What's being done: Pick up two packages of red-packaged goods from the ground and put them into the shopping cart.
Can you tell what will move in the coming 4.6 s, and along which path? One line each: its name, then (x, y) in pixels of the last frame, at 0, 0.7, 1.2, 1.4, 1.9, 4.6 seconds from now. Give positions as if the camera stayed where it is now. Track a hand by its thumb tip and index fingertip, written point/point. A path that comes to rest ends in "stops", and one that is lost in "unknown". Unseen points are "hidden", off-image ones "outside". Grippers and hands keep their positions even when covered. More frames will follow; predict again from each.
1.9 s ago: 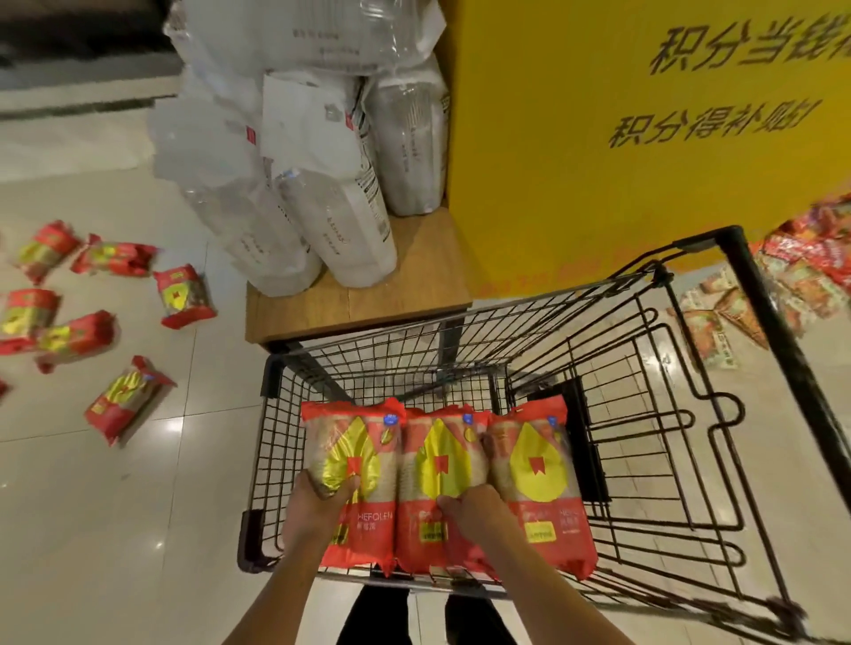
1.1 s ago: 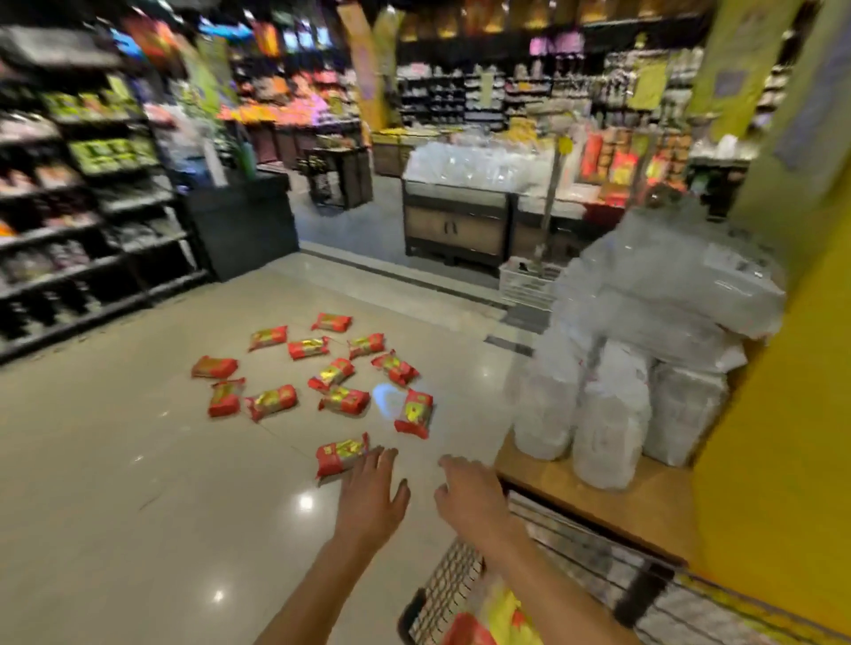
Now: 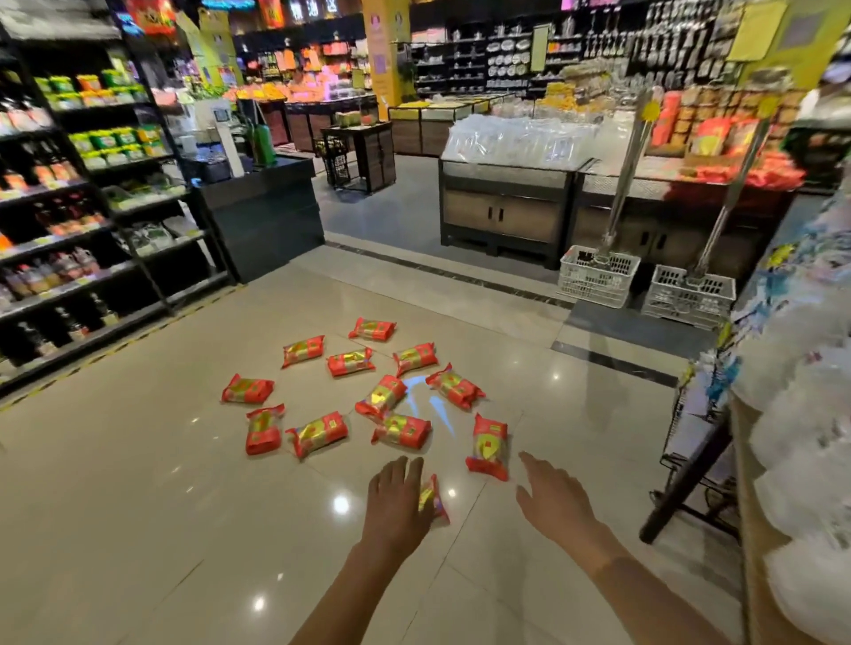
red and gold package: (431, 500) (431, 500) (431, 500) (431, 500) (418, 502) (565, 484)
red and gold package: (489, 446) (489, 446) (489, 446) (489, 446) (487, 444) (506, 585)
left hand: (432, 497)/(419, 453) (437, 342)/(431, 325) (430, 426)/(421, 420) (435, 460)/(425, 444) (426, 496)/(412, 495) (591, 445)/(631, 440)
right hand: (518, 483)/(522, 448) (476, 365)/(479, 346) (477, 406)/(477, 395) (475, 429)/(477, 426) (481, 449)/(497, 456) (466, 579)/(495, 634)

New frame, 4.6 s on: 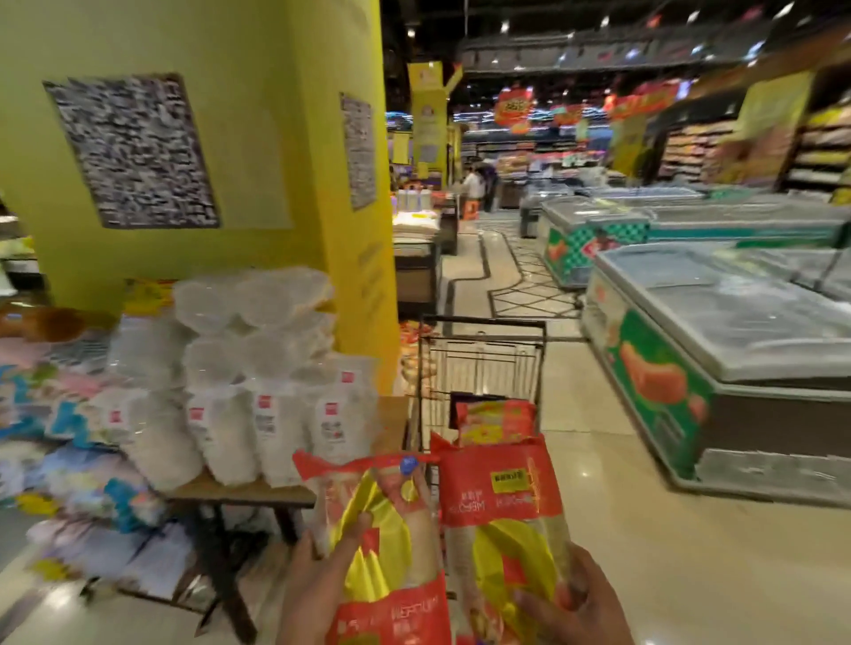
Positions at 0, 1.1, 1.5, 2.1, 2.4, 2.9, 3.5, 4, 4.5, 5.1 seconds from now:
red and gold package: (376, 556) (569, 336) (562, 310) (500, 389) (503, 382) (504, 383) (528, 348) (528, 348) hidden hidden
red and gold package: (505, 545) (610, 341) (579, 321) (505, 339) (502, 382) (505, 388) (518, 360) hidden hidden hidden
left hand: (365, 508)/(326, 500) (554, 325)/(516, 345) (538, 310)/(494, 327) (472, 396)/(457, 438) (483, 392)/(470, 428) (486, 403)/(483, 420) (496, 372)/(479, 380) (513, 375)/(501, 386) (609, 533)/(607, 572) outside
right hand: (508, 603)/(529, 556) (621, 368)/(624, 346) (589, 339)/(587, 325) (520, 355)/(514, 347) (516, 383)/(510, 389) (524, 393)/(517, 398) (493, 351)/(482, 352) (491, 369)/(481, 366) (540, 489)/(516, 503) outside

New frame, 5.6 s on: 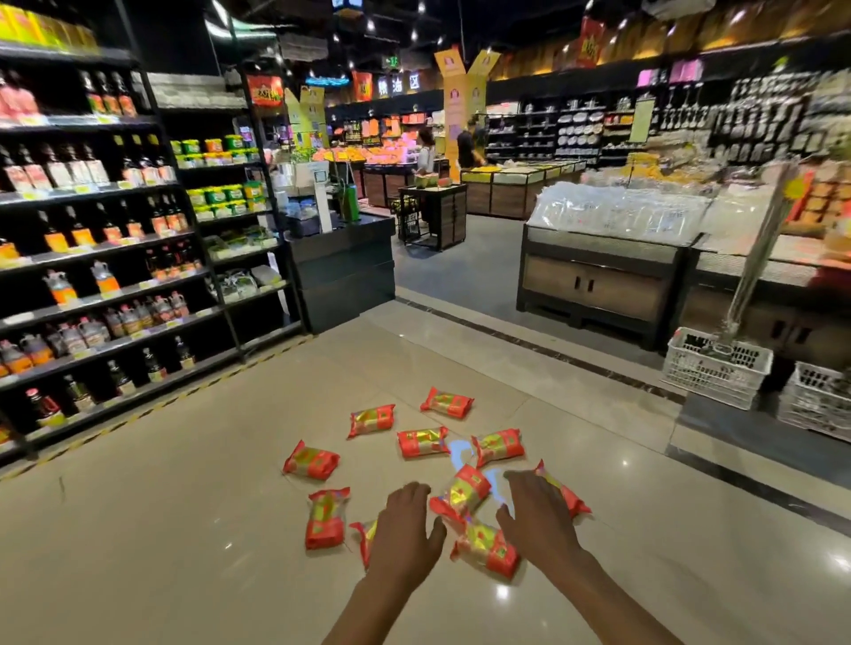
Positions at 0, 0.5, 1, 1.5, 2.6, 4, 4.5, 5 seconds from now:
red and gold package: (461, 493) (461, 493) (461, 493) (461, 493) (479, 461) (617, 374) (754, 558) hidden
red and gold package: (487, 548) (487, 548) (487, 548) (487, 548) (523, 491) (598, 473) outside hidden
left hand: (443, 517)/(433, 486) (461, 401)/(463, 389) (472, 401)/(469, 401) (462, 488)/(455, 484) (479, 463)/(476, 462) (608, 394)/(639, 385) (750, 597)/(809, 583) unknown
right hand: (502, 542)/(507, 507) (491, 443)/(501, 423) (510, 423)/(520, 424) (483, 522)/(475, 538) (518, 491)/(535, 505) (577, 467)/(603, 528) outside unknown

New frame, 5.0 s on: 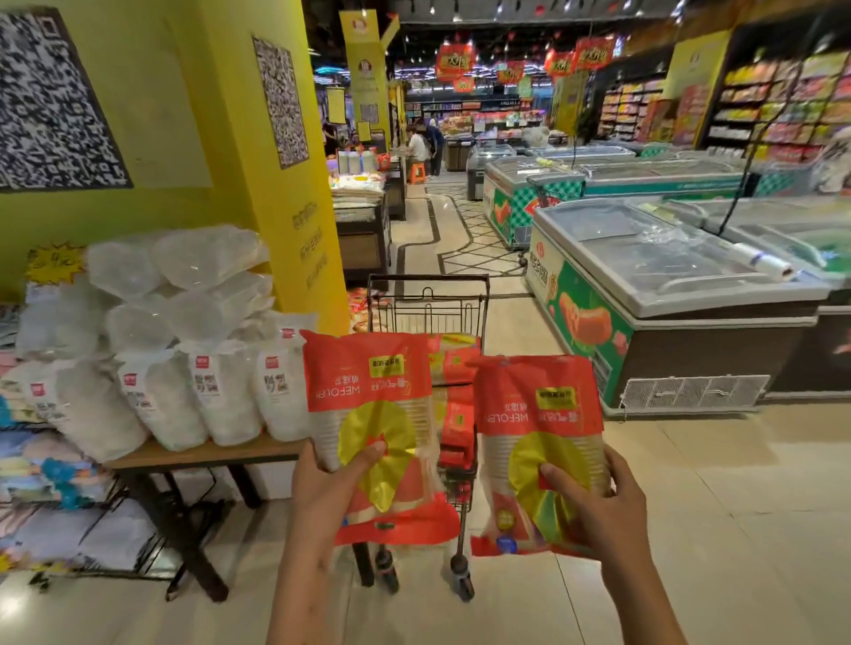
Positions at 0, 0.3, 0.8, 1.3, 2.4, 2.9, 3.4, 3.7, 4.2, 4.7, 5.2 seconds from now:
red and gold package: (375, 436) (444, 341) (514, 284) (503, 259) (444, 338) (444, 343) (466, 264) (466, 264) hidden hidden hidden
red and gold package: (539, 455) (566, 356) (563, 295) (517, 267) (448, 323) (448, 321) (449, 303) hidden hidden hidden hidden
left hand: (384, 446)/(352, 422) (444, 356)/(418, 346) (495, 313)/(480, 308) (473, 296)/(457, 299) (446, 373)/(439, 380) (442, 375)/(439, 399) (408, 316)/(388, 322) (401, 292)/(382, 299) (474, 377)/(468, 396) (463, 528)/(447, 565) outside
right hand: (544, 466)/(586, 442) (572, 367)/(600, 352) (566, 301)/(579, 292) (518, 275)/(521, 269) (449, 321)/(450, 325) (449, 323)/(451, 324) (415, 293)/(406, 293) (390, 291)/(376, 289) (449, 372)/(431, 385) (396, 502)/(364, 519) outside

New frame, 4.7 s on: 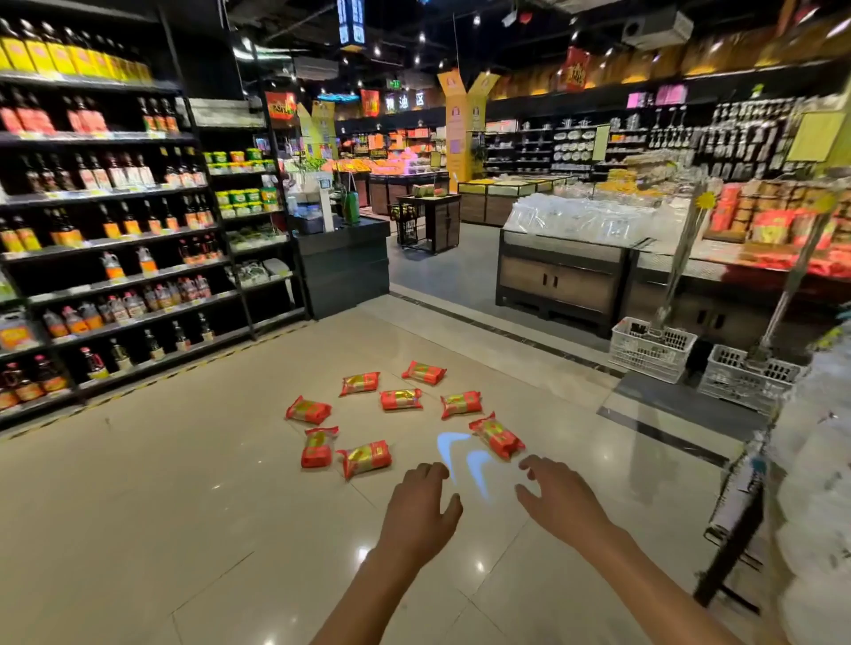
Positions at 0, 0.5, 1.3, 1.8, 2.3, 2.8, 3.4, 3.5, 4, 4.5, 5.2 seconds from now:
red and gold package: (460, 403) (460, 403) (460, 403) (460, 403) (460, 403) (463, 403) (482, 351) (488, 333) (527, 265) (537, 254) (498, 309)
red and gold package: (496, 436) (496, 436) (496, 436) (496, 436) (496, 436) (494, 435) (506, 372) (513, 356) (548, 284) (533, 274) (449, 330)
left hand: (458, 491)/(449, 470) (419, 366)/(419, 357) (448, 283)/(448, 280) (466, 305)/(468, 300) (469, 379)/(469, 374) (463, 400)/(459, 402) (485, 350)/(480, 353) (491, 331)/(487, 336) (530, 263)/(534, 268) (539, 253)/(549, 254) (495, 299)/(514, 306)
right hand: (517, 486)/(520, 465) (464, 367)/(465, 360) (471, 294)/(474, 292) (506, 322)/(509, 323) (495, 390)/(502, 390) (491, 424)/(502, 431) (506, 365)/(514, 371) (514, 349)/(520, 356) (547, 274)/(558, 286) (532, 263)/(536, 271) (447, 312)/(440, 324)

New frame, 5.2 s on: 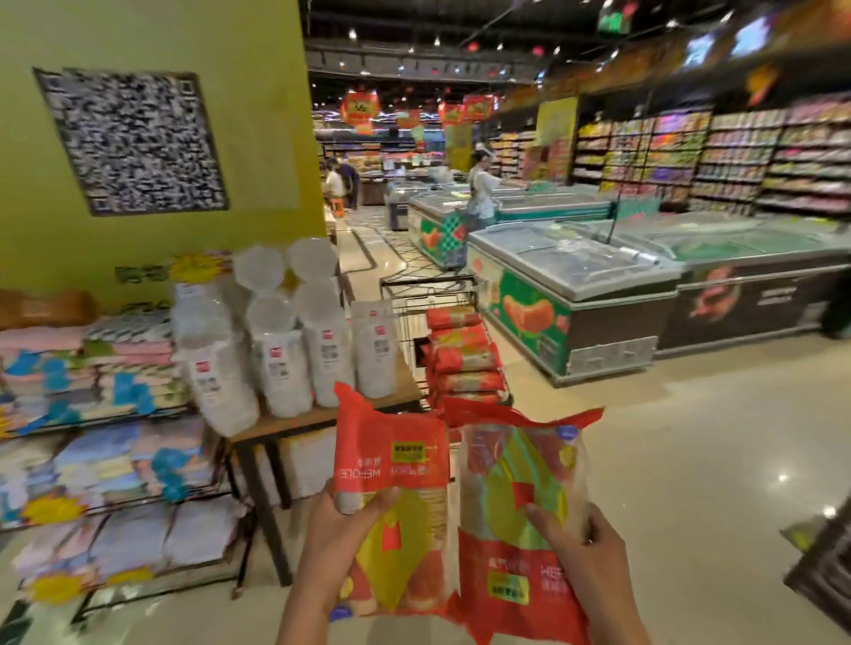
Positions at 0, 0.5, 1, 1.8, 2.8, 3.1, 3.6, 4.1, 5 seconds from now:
red and gold package: (392, 512) (496, 365) (521, 301) (484, 274) (467, 327) (472, 331) (475, 323) hidden hidden
red and gold package: (521, 521) (573, 369) (582, 301) (509, 263) (461, 318) (463, 317) (469, 308) hidden hidden
left hand: (401, 493)/(379, 473) (507, 347)/(481, 345) (530, 291)/(510, 290) (481, 271)/(469, 272) (460, 322)/(455, 343) (465, 324)/(458, 347) (459, 313)/(453, 326) (487, 290)/(483, 297) (684, 411)/(697, 426)
right hand: (524, 511)/(543, 510) (577, 357)/(588, 360) (581, 294)/(593, 298) (510, 258)/(510, 261) (455, 312)/(455, 321) (457, 313)/(455, 318) (457, 300)/(450, 303) (469, 288)/(456, 291) (631, 406)/(631, 421)

